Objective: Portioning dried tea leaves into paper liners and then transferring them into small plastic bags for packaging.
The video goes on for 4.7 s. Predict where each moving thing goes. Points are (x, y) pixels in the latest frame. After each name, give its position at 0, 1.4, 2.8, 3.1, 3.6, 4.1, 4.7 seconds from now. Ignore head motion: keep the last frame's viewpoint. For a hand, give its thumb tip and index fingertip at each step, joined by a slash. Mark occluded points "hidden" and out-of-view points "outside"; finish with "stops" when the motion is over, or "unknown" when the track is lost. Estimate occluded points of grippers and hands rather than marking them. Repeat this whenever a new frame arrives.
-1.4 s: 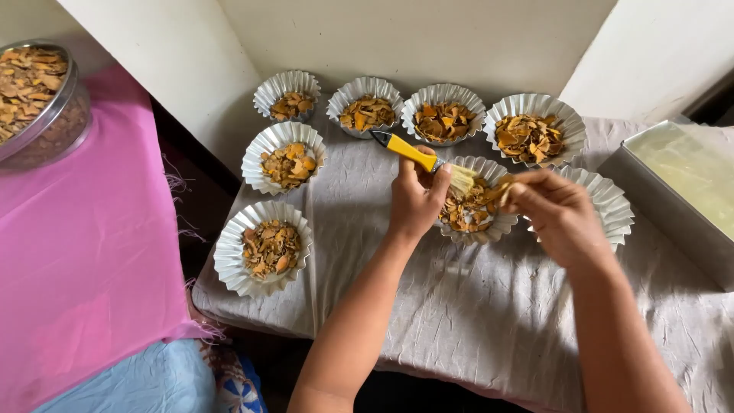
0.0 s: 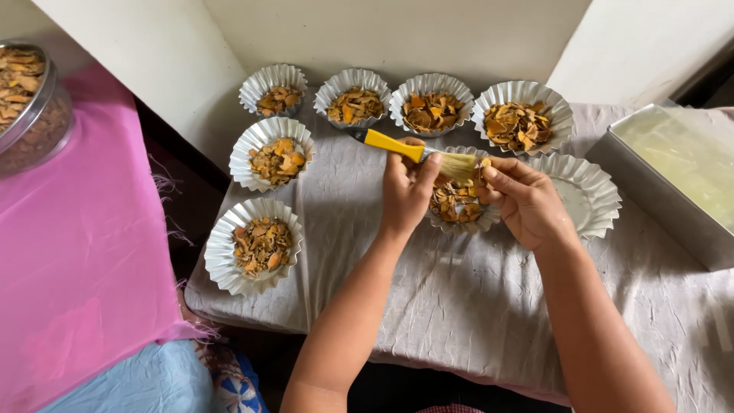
yellow-handled brush: (415, 153) (399, 149) (409, 152) stops
dried orange-brown slice: (485, 165) (556, 197) hidden hidden hidden hidden hidden
right hand: (489, 172)/(488, 163) (468, 179)/(469, 167) (468, 205)/(473, 198) (470, 188)/(474, 184) (492, 158)/(485, 155) (519, 174)/(524, 170) (460, 196)/(461, 184)

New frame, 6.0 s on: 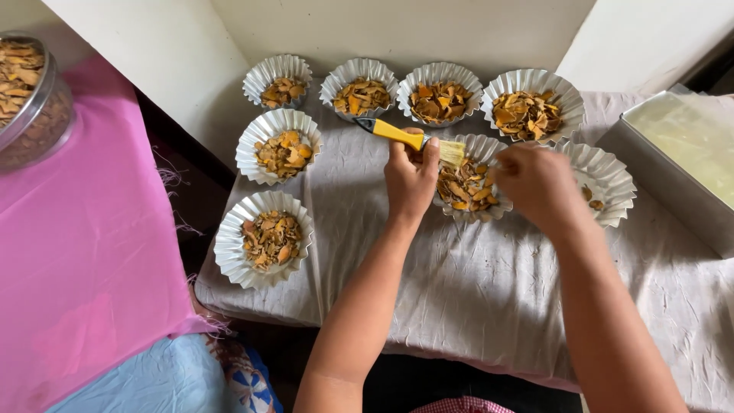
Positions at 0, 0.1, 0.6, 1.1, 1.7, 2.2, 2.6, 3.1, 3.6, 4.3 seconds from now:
left hand: (435, 141)/(421, 136) (431, 142)/(418, 136) (431, 141)/(419, 136) (447, 148)/(434, 140) (437, 148)/(425, 140) (432, 146)/(418, 139) (445, 150)/(433, 144) (441, 144)/(429, 136) (434, 142)/(422, 137) (448, 145)/(437, 135)
right hand: (496, 179)/(498, 167) (468, 181)/(471, 168) (468, 174)/(470, 163) (475, 170)/(479, 155) (501, 174)/(500, 155) (469, 185)/(471, 182) (486, 160)/(491, 144) (581, 162)/(574, 147) (459, 205)/(461, 193) (487, 163)/(488, 151)

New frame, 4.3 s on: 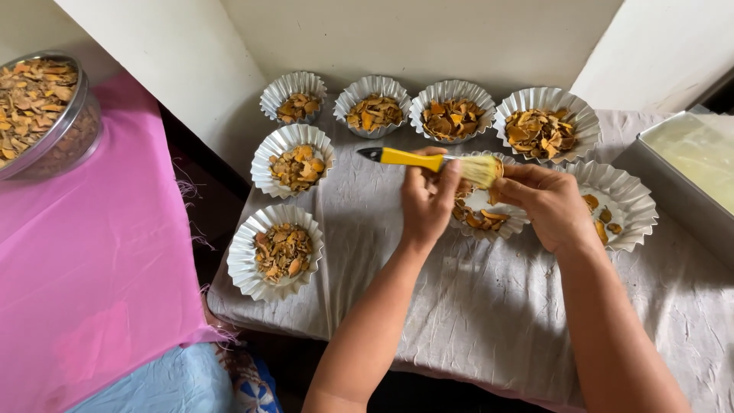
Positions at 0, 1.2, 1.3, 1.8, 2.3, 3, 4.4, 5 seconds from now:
yellow-handled brush: (429, 162) (415, 159) (415, 158) (414, 159) (425, 163) (426, 161) (421, 156) (438, 163)
left hand: (458, 164)/(448, 154) (438, 160)/(426, 154) (438, 161)/(426, 154) (439, 162)/(427, 155) (450, 166)/(441, 157) (454, 164)/(439, 156) (448, 161)/(438, 152) (470, 166)/(458, 156)
right hand: (497, 183)/(499, 170) (467, 205)/(470, 195) (468, 209)/(474, 201) (487, 192)/(481, 179) (553, 181)/(554, 164) (479, 198)/(479, 186) (536, 189)/(540, 181) (505, 178)/(507, 167)

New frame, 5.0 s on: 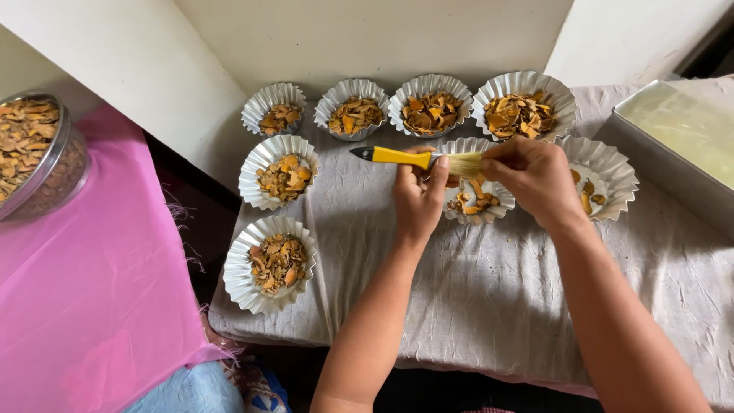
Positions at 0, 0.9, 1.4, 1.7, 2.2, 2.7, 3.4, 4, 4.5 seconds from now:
yellow-handled brush: (416, 159) (405, 157) (402, 156) (414, 160) (406, 158) (396, 155) stops
left hand: (448, 159)/(436, 151) (427, 157)/(414, 152) (426, 156)/(413, 151) (440, 159)/(427, 152) (429, 160)/(419, 153) (418, 154)/(407, 147) (416, 155)/(404, 149) (417, 155)/(406, 150) (423, 156)/(414, 147)
right hand: (484, 167)/(484, 156) (464, 197)/(472, 189) (469, 188)/(473, 184) (472, 167)/(468, 157) (544, 151)/(546, 142) (474, 181)/(462, 162) (452, 200)/(453, 191) (472, 205)/(471, 200) (470, 187)/(471, 176)

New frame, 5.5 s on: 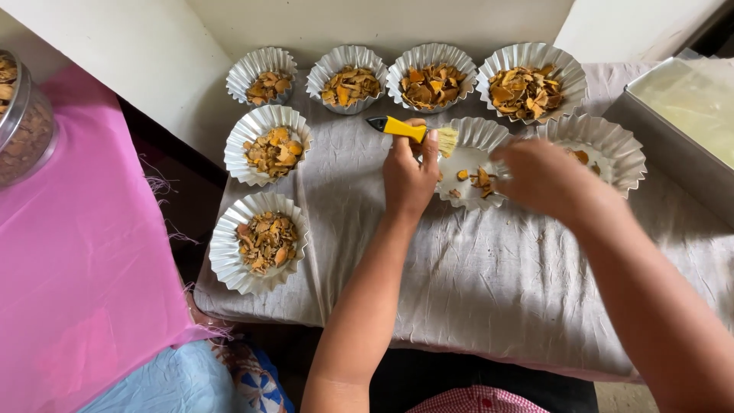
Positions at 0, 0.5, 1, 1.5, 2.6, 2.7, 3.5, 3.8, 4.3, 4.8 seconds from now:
yellow-handled brush: (412, 132) (409, 131) (404, 131) (403, 130) (410, 132) (408, 132) (404, 131) (401, 130) (400, 130) (390, 129)
left hand: (435, 135)/(422, 125) (430, 132)/(419, 125) (425, 131)/(413, 125) (425, 130)/(413, 126) (434, 136)/(424, 128) (432, 136)/(422, 128) (426, 130)/(416, 124) (423, 130)/(411, 123) (423, 127)/(415, 122) (415, 129)/(406, 121)
right hand: (497, 184)/(493, 175) (464, 179)/(465, 163) (455, 176)/(449, 162) (459, 171)/(461, 163) (563, 138)/(562, 124) (500, 167)/(504, 137) (453, 176)/(450, 168) (450, 172)/(448, 169) (467, 140)/(472, 139) (584, 149)/(569, 133)

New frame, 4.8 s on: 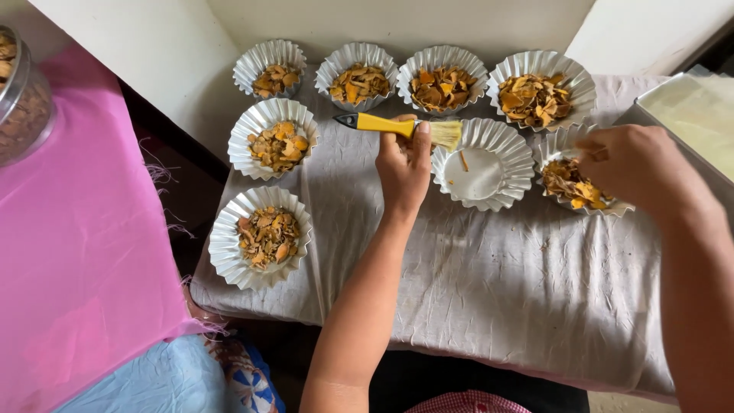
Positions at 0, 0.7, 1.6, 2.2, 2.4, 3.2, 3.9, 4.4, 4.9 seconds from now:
yellow-handled brush: (399, 127) (405, 127) (408, 129) (401, 126) (397, 124) (418, 129) (415, 134) (399, 32) (262, 93)
left hand: (424, 128)/(415, 120) (428, 127)/(417, 124) (434, 129)/(425, 120) (427, 128)/(417, 119) (422, 125)/(414, 118) (441, 132)/(436, 122) (437, 136)/(432, 133) (413, 51)/(399, 60) (277, 124)/(259, 104)
right hand: (590, 158)/(575, 141) (464, 182)/(474, 183) (487, 157)/(484, 148) (562, 152)/(575, 136) (477, 183)/(476, 174) (517, 151)/(509, 156) (605, 167)/(603, 164) (529, 208)/(531, 177) (528, 212)/(526, 186)

